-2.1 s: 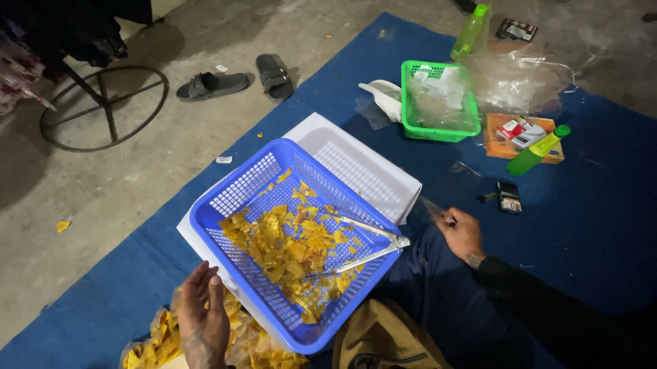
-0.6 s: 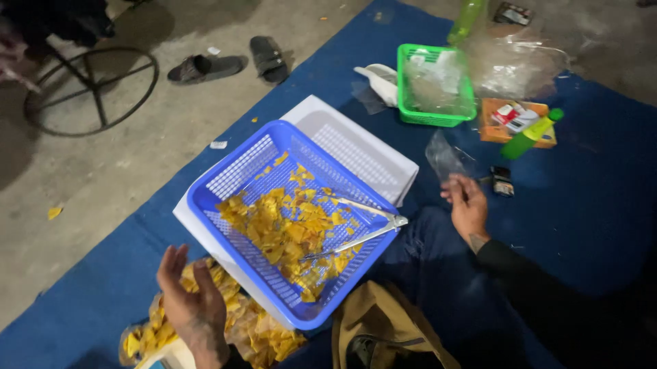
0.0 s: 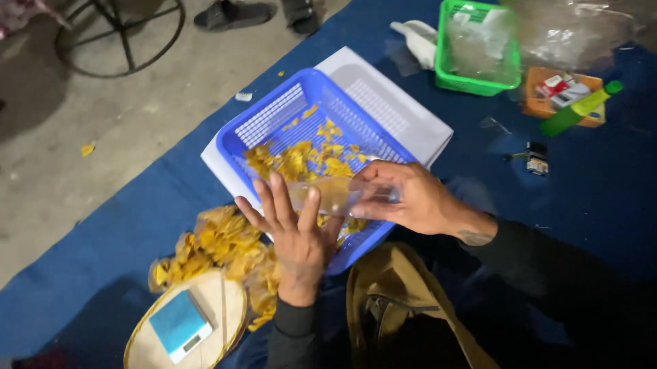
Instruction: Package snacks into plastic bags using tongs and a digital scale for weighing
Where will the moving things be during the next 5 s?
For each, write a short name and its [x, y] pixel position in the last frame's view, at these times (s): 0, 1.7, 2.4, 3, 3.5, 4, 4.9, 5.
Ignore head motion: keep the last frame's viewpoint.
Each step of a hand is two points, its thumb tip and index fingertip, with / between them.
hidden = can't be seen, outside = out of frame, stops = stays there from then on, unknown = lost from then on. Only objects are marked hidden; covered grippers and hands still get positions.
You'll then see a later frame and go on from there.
clear plastic bag: [334, 196] [319, 215] [209, 232] [233, 220] [225, 221] [224, 221] [241, 216] [245, 216]
metal tongs: [393, 183] [393, 183] [353, 187] [331, 183] [330, 151] [306, 158] [348, 167] [344, 180]
right hand: [355, 214]/[353, 191] [405, 235]/[374, 176] [374, 209]/[356, 169] [346, 205]/[335, 156] [348, 167]/[335, 143] [322, 176]/[306, 139] [377, 172]/[349, 153] [375, 181]/[345, 166]

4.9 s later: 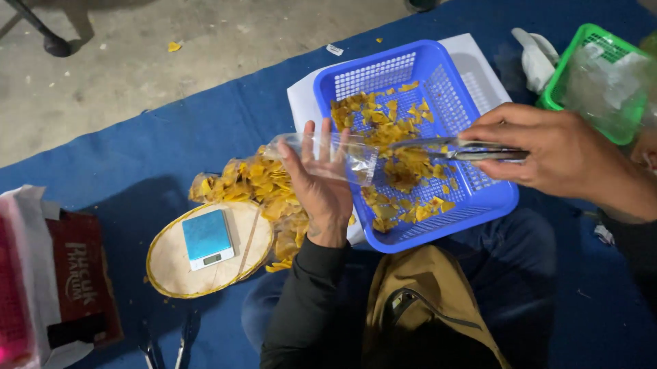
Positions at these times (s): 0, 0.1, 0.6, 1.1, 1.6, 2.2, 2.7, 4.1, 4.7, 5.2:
clear plastic bag: [323, 157] [327, 158] [356, 165] [372, 159] [390, 152] [287, 108] [284, 103] [342, 117] [361, 132] [328, 117]
metal tongs: [452, 150] [446, 160] [398, 158] [425, 142] [478, 150] [490, 156] [423, 155] [478, 108] [427, 119] [437, 97]
left hand: [281, 152]/[278, 132] [283, 154]/[285, 132] [303, 153]/[341, 133] [305, 153]/[313, 137] [337, 151]/[353, 121] [279, 134]/[291, 112] [269, 132]/[273, 110] [305, 130]/[293, 116] [323, 140]/[322, 113] [292, 128]/[294, 113]
right hand: [482, 165]/[463, 135] [479, 173]/[458, 145] [442, 175]/[419, 145] [489, 130]/[459, 126] [523, 125]/[510, 136] [509, 188]/[509, 127] [426, 177]/[446, 141] [505, 134]/[492, 110] [465, 137]/[449, 118] [477, 123]/[455, 88]

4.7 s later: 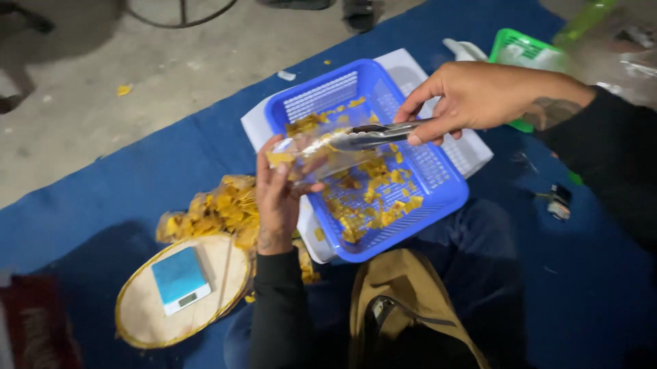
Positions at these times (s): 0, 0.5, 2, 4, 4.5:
clear plastic bag: [320, 154] [288, 143] [275, 135] [245, 156] [260, 138]
metal tongs: [380, 134] [384, 113] [434, 151] [602, 134] [395, 170]
left hand: [285, 166]/[281, 141] [254, 159]/[253, 144] [252, 152]/[248, 131] [242, 176]/[245, 161] [219, 164]/[230, 144]
right hand: [414, 146]/[398, 131] [420, 133]/[398, 104] [432, 176]/[432, 132] outside/[438, 89] [391, 202]/[405, 150]

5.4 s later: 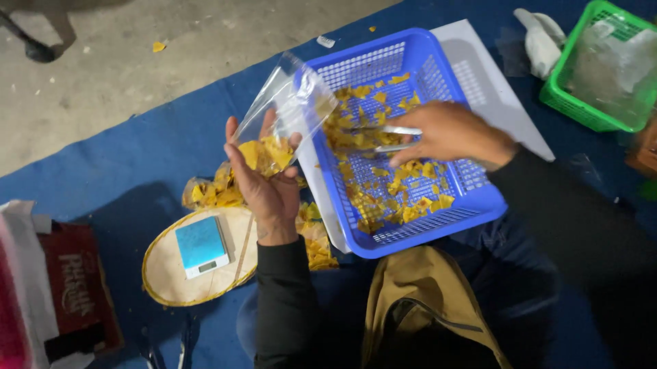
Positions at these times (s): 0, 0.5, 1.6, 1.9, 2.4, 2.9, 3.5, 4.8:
clear plastic bag: [281, 118] [287, 119] [306, 122] [306, 123] [307, 125] [304, 122] [307, 123] [333, 138]
metal tongs: [382, 139] [382, 138] [428, 150] [438, 155] [460, 133] [410, 165] [408, 162] [476, 154]
left hand: [226, 146]/[232, 119] [238, 147]/[241, 119] [255, 145]/[263, 114] [257, 144]/[264, 114] [262, 142]/[267, 114] [256, 140]/[261, 113] [259, 141]/[260, 114] [284, 146]/[297, 125]
right hand: [391, 161]/[389, 121] [401, 162]/[383, 123] [438, 177]/[432, 130] [447, 181]/[441, 135] [459, 169]/[468, 114] [420, 193]/[432, 145] [420, 195]/[436, 143] [486, 175]/[488, 158]

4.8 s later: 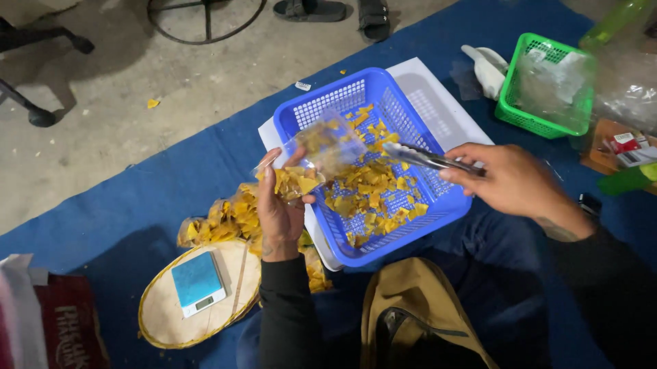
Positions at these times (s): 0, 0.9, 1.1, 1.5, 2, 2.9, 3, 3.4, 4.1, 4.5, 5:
clear plastic bag: [311, 159] [317, 166] [317, 166] [324, 168] [317, 161] [248, 141] [247, 143] [251, 141] [255, 136] [280, 142] [298, 151]
metal tongs: [433, 160] [421, 155] [408, 158] [392, 155] [371, 140] [358, 160] [355, 156] [338, 147] [333, 135] [354, 141] [403, 129]
left hand: [269, 169]/[279, 152] [275, 174]/[288, 145] [273, 172]/[288, 144] [277, 170]/[303, 147] [265, 164]/[291, 147] [271, 175]/[231, 148] [275, 177]/[229, 146] [262, 172]/[250, 152] [251, 167]/[253, 153] [231, 172]/[249, 152] [252, 167]/[267, 149]
right hand: [443, 175]/[445, 163] [433, 171]/[431, 153] [426, 174]/[421, 158] [410, 169]/[402, 157] [397, 153]/[386, 138] [368, 180]/[365, 145] [365, 169]/[360, 144] [350, 160]/[346, 132] [340, 148]/[337, 124] [366, 156]/[362, 136] [427, 149]/[420, 128]

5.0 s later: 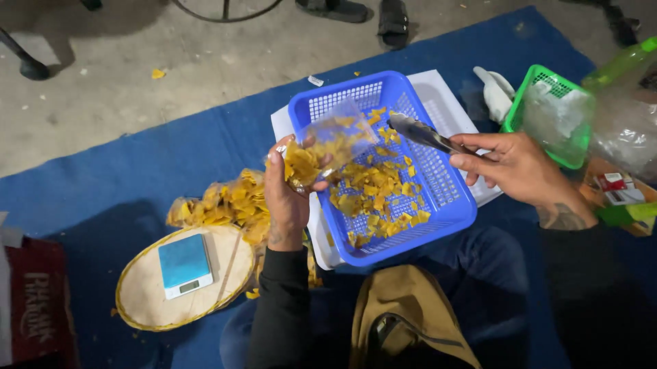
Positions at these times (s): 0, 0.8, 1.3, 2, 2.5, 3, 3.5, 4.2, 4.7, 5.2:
clear plastic bag: [323, 146] [301, 139] [294, 137] [299, 139] [310, 142] [315, 145] [319, 148] [294, 132] [294, 133] [276, 138]
metal tongs: [431, 138] [420, 185] [383, 164] [371, 166] [409, 155] [432, 133] [404, 135] [425, 171] [503, 148] [550, 203]
left hand: [275, 154]/[291, 138] [249, 158]/[270, 139] [243, 157]/[265, 145] [246, 156]/[268, 146] [261, 152]/[279, 137] [267, 154]/[285, 140] [272, 154]/[290, 140] [270, 159]/[270, 136] [299, 168]/[290, 142] [290, 169]/[291, 170]
right hand: [454, 162]/[448, 140] [428, 204]/[431, 173] [392, 174]/[390, 161] [380, 182]/[381, 152] [422, 174]/[421, 156] [455, 160]/[449, 136] [430, 159]/[423, 137] [441, 188]/[438, 162] [494, 188]/[521, 151] [531, 218]/[555, 209]

